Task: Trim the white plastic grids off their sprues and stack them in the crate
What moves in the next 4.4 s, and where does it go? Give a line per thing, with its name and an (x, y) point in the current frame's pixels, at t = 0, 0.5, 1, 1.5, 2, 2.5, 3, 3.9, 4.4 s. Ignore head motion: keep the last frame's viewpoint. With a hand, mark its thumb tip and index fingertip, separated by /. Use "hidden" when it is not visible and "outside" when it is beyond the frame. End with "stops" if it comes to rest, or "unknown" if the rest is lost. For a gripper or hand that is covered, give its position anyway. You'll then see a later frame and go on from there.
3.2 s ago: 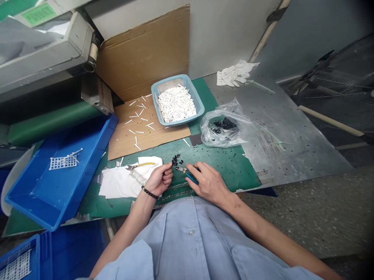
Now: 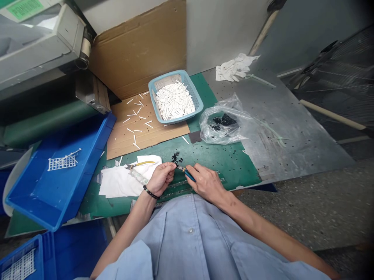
teal-handled cutters: (188, 173) (195, 169) (198, 169) (189, 169) (188, 172) (189, 171) (193, 170) (186, 170) (187, 172)
left hand: (178, 166)/(173, 169) (166, 155)/(168, 156) (172, 157)/(172, 159) (174, 162)/(172, 163) (176, 165)/(175, 166) (170, 163)/(172, 163) (174, 162)/(175, 161) (173, 164)/(175, 161) (174, 166)/(175, 164)
right hand: (188, 175)/(187, 169) (194, 172)/(194, 163) (199, 171)/(200, 164) (189, 172)/(188, 161) (189, 174)/(186, 164) (190, 174)/(189, 165) (194, 174)/(194, 166) (186, 173)/(185, 162) (187, 175)/(185, 164)

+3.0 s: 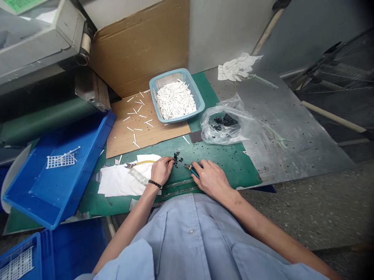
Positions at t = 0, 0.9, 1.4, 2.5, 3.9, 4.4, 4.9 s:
teal-handled cutters: (193, 170) (187, 170) (187, 172) (193, 170) (187, 177) (191, 173) (194, 174)
handful of small black plastic parts: (174, 163) (175, 164) (175, 166) hidden (176, 172) (167, 170) (170, 170)
left hand: (175, 162)/(175, 161) (173, 163)/(175, 161) (175, 166)/(175, 163) (173, 163)/(173, 164) (176, 170)/(174, 173) (170, 167)/(169, 169) (176, 164)/(174, 168)
right hand: (194, 174)/(194, 166) (187, 173)/(185, 162) (187, 175)/(185, 164) (194, 175)/(193, 165) (188, 180)/(185, 169) (191, 176)/(189, 167) (194, 177)/(193, 168)

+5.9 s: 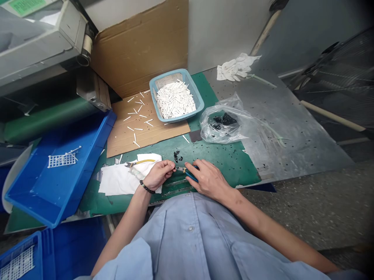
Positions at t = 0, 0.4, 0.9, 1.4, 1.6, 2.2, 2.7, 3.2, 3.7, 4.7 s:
teal-handled cutters: (189, 173) (188, 174) (191, 173) (199, 168) (199, 169) (194, 168) (194, 170) (200, 168) (199, 170) (192, 169)
handful of small black plastic parts: (175, 169) (175, 170) (174, 165) (177, 163) (178, 163) (182, 161) (184, 163) (166, 160) (170, 160) (178, 161)
left hand: (175, 165)/(174, 169) (176, 166)/(175, 169) (174, 163)/(176, 163) (184, 155)/(181, 161) (184, 157)/(181, 161) (184, 158)/(179, 165) (186, 160)/(180, 166) (166, 154)/(167, 157) (178, 161)/(176, 163) (176, 161)/(177, 160)
right hand: (189, 176)/(186, 165) (188, 177)/(186, 166) (191, 175)/(189, 166) (198, 171)/(198, 162) (199, 171)/(199, 163) (194, 171)/(193, 160) (195, 172)/(194, 166) (199, 170)/(198, 162) (200, 172)/(201, 166) (192, 173)/(190, 162)

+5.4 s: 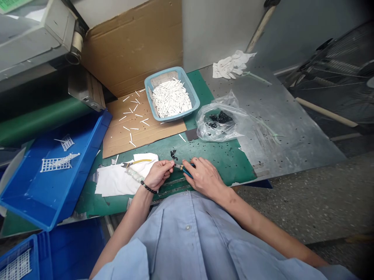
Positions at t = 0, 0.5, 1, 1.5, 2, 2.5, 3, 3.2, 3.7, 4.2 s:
teal-handled cutters: (186, 170) (193, 164) (197, 166) (189, 166) (189, 167) (189, 168) (194, 167) (192, 168) (189, 168) (187, 169)
handful of small black plastic parts: (175, 166) (162, 165) (169, 162) (176, 159) (177, 160) (167, 165) (170, 164) (171, 163) (174, 162) (176, 164)
left hand: (175, 162)/(171, 169) (166, 161)/(166, 161) (180, 161)/(179, 159) (178, 156)/(172, 162) (179, 158)/(172, 164) (171, 159)/(169, 162) (171, 155)/(171, 161) (174, 159)/(173, 161) (176, 160)/(173, 164) (177, 161)/(174, 167)
right hand: (186, 172)/(184, 163) (193, 168)/(194, 160) (197, 169)/(197, 161) (189, 169)/(188, 158) (189, 169)/(187, 158) (189, 169)/(188, 161) (193, 170)/(193, 161) (192, 171)/(192, 162) (189, 171)/(187, 160) (187, 172)/(186, 161)

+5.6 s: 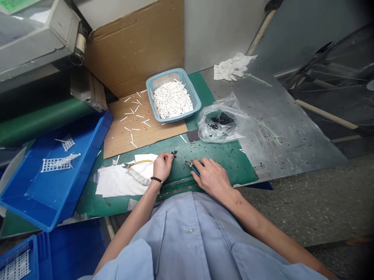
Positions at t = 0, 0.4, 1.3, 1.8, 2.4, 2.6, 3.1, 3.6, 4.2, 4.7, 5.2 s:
teal-handled cutters: (195, 168) (188, 168) (186, 169) (195, 168) (195, 168) (194, 168) (187, 167) (186, 168) (184, 170) (190, 169) (193, 170)
left hand: (172, 154)/(171, 158) (171, 157)/(170, 159) (175, 161)/(174, 163) (169, 158)/(171, 159) (174, 155)/(173, 153) (173, 154)/(171, 155) (172, 161)/(171, 158) (174, 163)/(174, 158) (174, 166)/(174, 161) (170, 165)/(171, 162) (169, 150)/(169, 152)
right hand: (194, 170)/(194, 162) (187, 170)/(186, 159) (186, 171)/(185, 164) (195, 170)/(195, 162) (195, 171)/(195, 162) (193, 172)/(193, 162) (185, 170)/(184, 159) (185, 171)/(184, 159) (185, 172)/(183, 166) (188, 171)/(187, 161) (193, 173)/(193, 165)

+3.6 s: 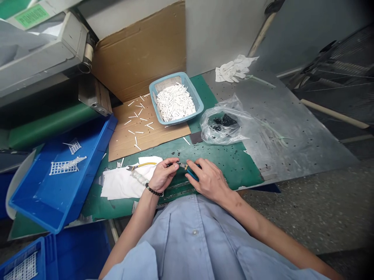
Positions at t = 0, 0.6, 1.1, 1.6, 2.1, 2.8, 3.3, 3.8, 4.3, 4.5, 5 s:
teal-handled cutters: (190, 170) (188, 173) (194, 172) (197, 173) (196, 172) (189, 169) (188, 171) (189, 175) (197, 171) (197, 170) (194, 170)
left hand: (179, 166)/(178, 161) (179, 169)/(178, 164) (175, 168)/(175, 165) (173, 152)/(173, 154) (172, 152)/(170, 154) (174, 163)/(175, 161) (176, 166)/(177, 163) (179, 170)/(180, 168) (170, 155)/(171, 162) (179, 158)/(178, 157) (177, 159)/(174, 161)
right hand: (189, 174)/(188, 162) (189, 175)/(187, 168) (192, 174)/(191, 163) (197, 176)/(197, 167) (196, 175)/(196, 167) (188, 171)/(186, 161) (187, 174)/(186, 164) (191, 177)/(189, 172) (198, 173)/(197, 166) (197, 172)/(197, 164) (194, 172)/(192, 163)

